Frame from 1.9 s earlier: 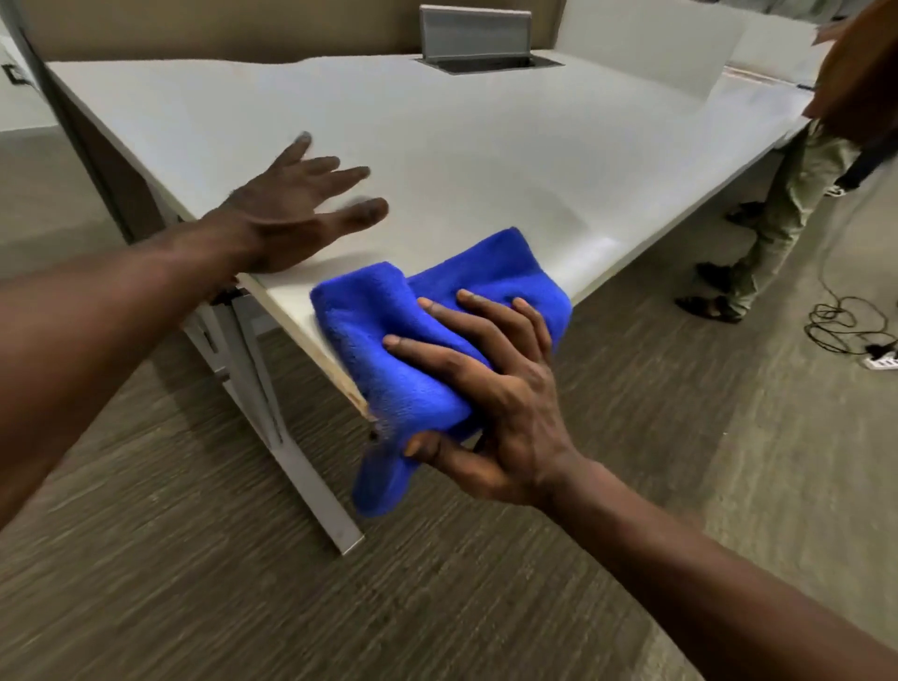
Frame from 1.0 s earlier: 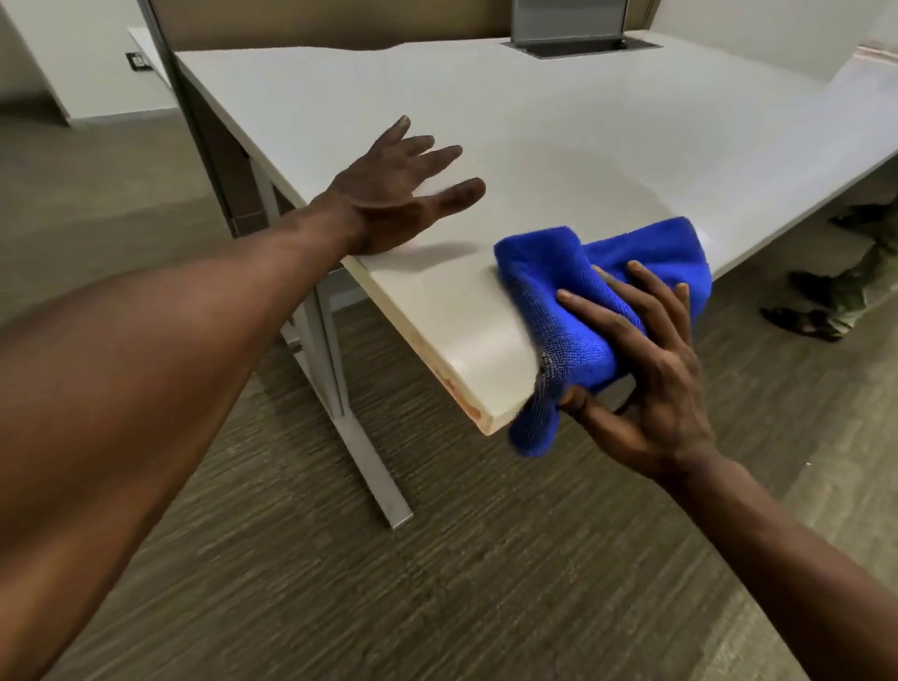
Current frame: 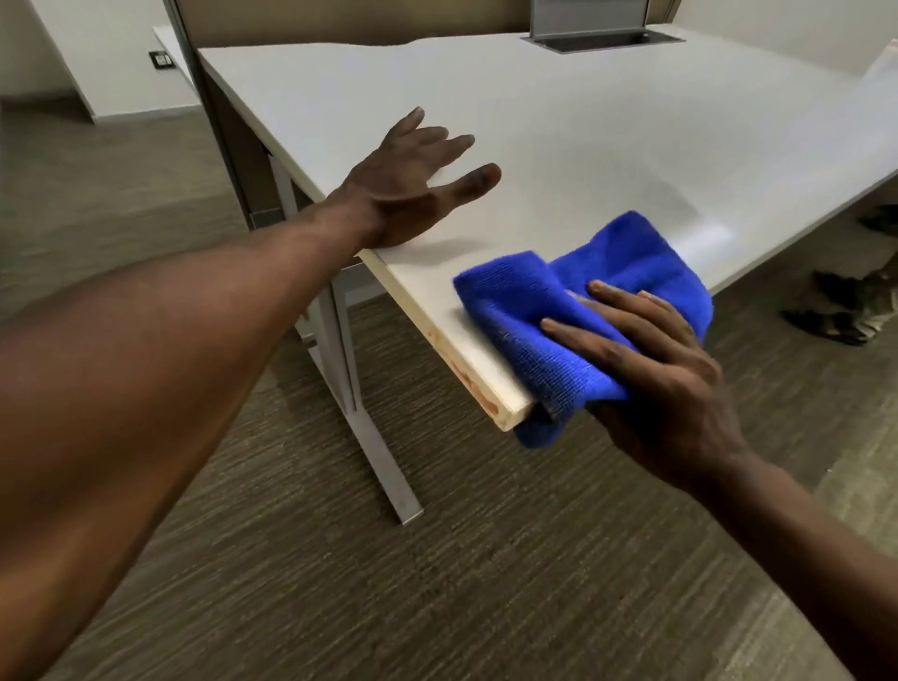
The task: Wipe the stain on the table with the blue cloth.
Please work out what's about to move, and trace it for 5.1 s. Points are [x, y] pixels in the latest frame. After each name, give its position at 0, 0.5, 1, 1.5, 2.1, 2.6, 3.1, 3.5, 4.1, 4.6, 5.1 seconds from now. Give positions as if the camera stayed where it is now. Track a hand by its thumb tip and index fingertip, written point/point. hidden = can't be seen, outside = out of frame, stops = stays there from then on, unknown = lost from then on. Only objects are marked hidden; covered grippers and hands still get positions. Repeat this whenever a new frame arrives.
blue microfiber cloth: [578, 316] [545, 335] [552, 333] [540, 334] [520, 336] [491, 330] [498, 300] [507, 303] [525, 309] [514, 322] [502, 328]
left hand: [495, 171]/[467, 141] [495, 173]/[464, 140] [490, 167]/[461, 137] [486, 160]/[458, 131] [487, 158]/[462, 134] [486, 166]/[462, 147] [489, 170]/[463, 148] [482, 163]/[451, 145] stops
right hand: [575, 370]/[574, 308] [488, 419]/[510, 334] [483, 405]/[513, 331] [486, 410]/[508, 338] [473, 406]/[485, 325] [453, 398]/[450, 303] [416, 339]/[452, 251] [413, 338]/[449, 245] [442, 349]/[443, 247] [439, 384]/[436, 257] [392, 287]/[435, 236]

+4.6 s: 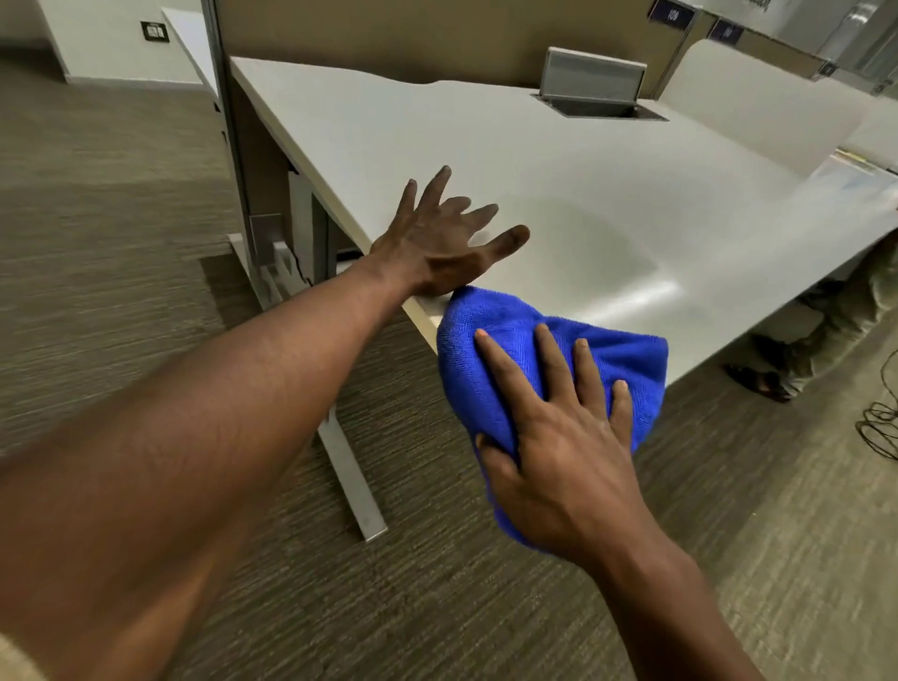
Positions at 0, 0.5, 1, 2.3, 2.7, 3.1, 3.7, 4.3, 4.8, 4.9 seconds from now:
blue microfiber cloth: [544, 386] [530, 387] [551, 384] [647, 351] [609, 378] [640, 319] [603, 273] [548, 213] [622, 264] [618, 232]
left hand: [520, 234]/[488, 205] [516, 230]/[483, 206] [512, 234]/[484, 209] [519, 249]/[489, 215] [518, 250]/[488, 214] [517, 249]/[489, 208] [521, 238]/[491, 197] [509, 247]/[486, 183] [507, 246]/[484, 187] [506, 246]/[481, 190]
right hand: [470, 431]/[483, 320] [439, 341]/[475, 296] [466, 418]/[485, 322] [600, 335]/[598, 296] [587, 410]/[550, 356] [584, 300]/[573, 261] [539, 267]/[520, 226] [503, 206]/[484, 181] [589, 275]/[555, 240] [582, 236]/[554, 206]

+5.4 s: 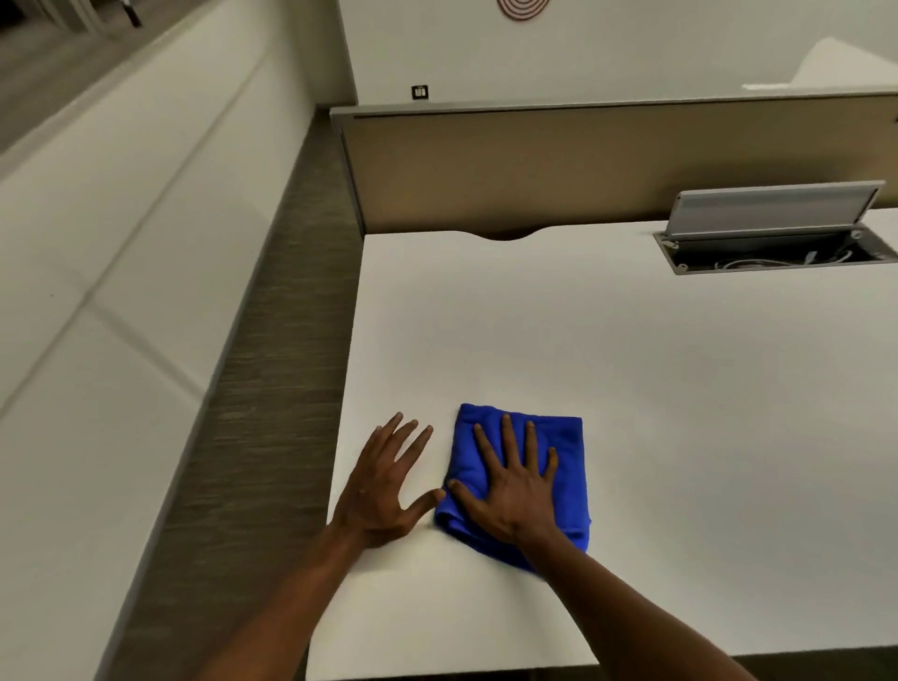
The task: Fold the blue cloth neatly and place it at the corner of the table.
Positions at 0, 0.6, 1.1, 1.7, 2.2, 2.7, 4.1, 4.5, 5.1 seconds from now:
blue microfiber cloth: [516, 483] [516, 485] [510, 478] [515, 480] [512, 482] [525, 498] [554, 414] [495, 478] [467, 506]
left hand: [444, 489]/[430, 429] [476, 541]/[471, 502] [561, 531]/[559, 494] [565, 514]/[563, 500] [545, 507]/[542, 489] [502, 455]/[497, 446] [390, 464]/[392, 464] [348, 448]/[356, 450] [442, 432]/[450, 413]
right hand: [455, 480]/[481, 425] [565, 505]/[584, 486] [562, 502]/[569, 479] [586, 510]/[586, 500] [568, 492]/[564, 464] [548, 416]/[526, 402] [657, 268]/[637, 256] [644, 376]/[636, 372] [460, 437]/[438, 429]

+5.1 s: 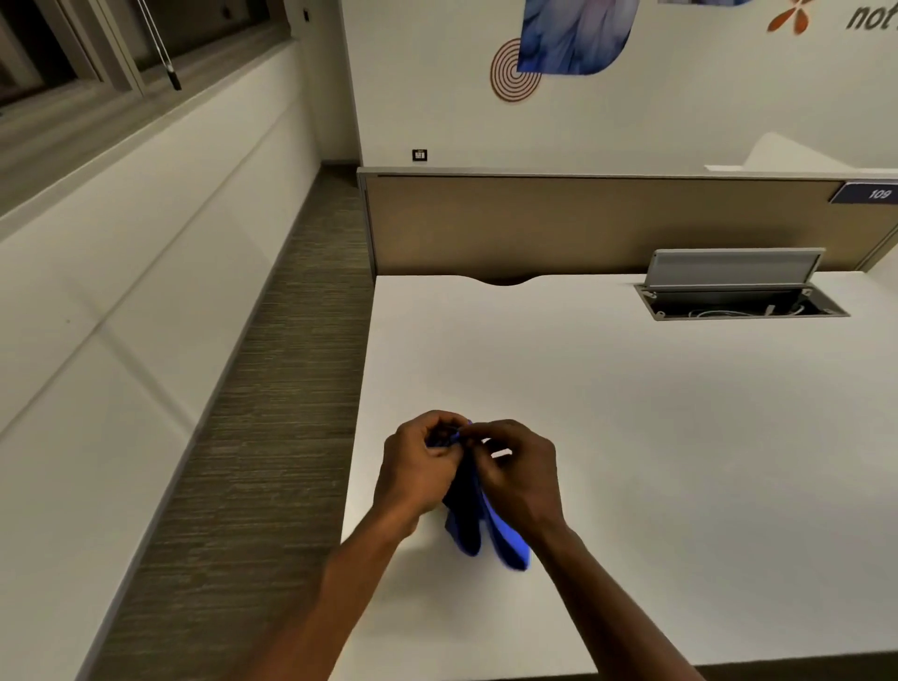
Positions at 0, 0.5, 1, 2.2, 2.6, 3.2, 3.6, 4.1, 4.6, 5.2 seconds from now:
blue microfiber cloth: [484, 506] [478, 497] [490, 471] [474, 520] [475, 521] [479, 500] [487, 528] [480, 531] [447, 434] [402, 299]
left hand: [460, 441]/[469, 422] [453, 443]/[462, 416] [432, 451]/[447, 430] [448, 584]/[443, 559] [423, 593]/[428, 578] [402, 530]/[412, 518] [396, 457]/[395, 453] [425, 505]/[399, 465] [395, 414]/[380, 380] [362, 279]/[364, 266]
right hand: [478, 444]/[459, 436] [465, 444]/[460, 426] [495, 420]/[483, 411] [535, 538]/[535, 537] [537, 579]/[534, 569] [550, 508]/[544, 494] [532, 432]/[520, 427] [512, 480]/[498, 439] [497, 413]/[478, 390] [439, 295]/[427, 268]

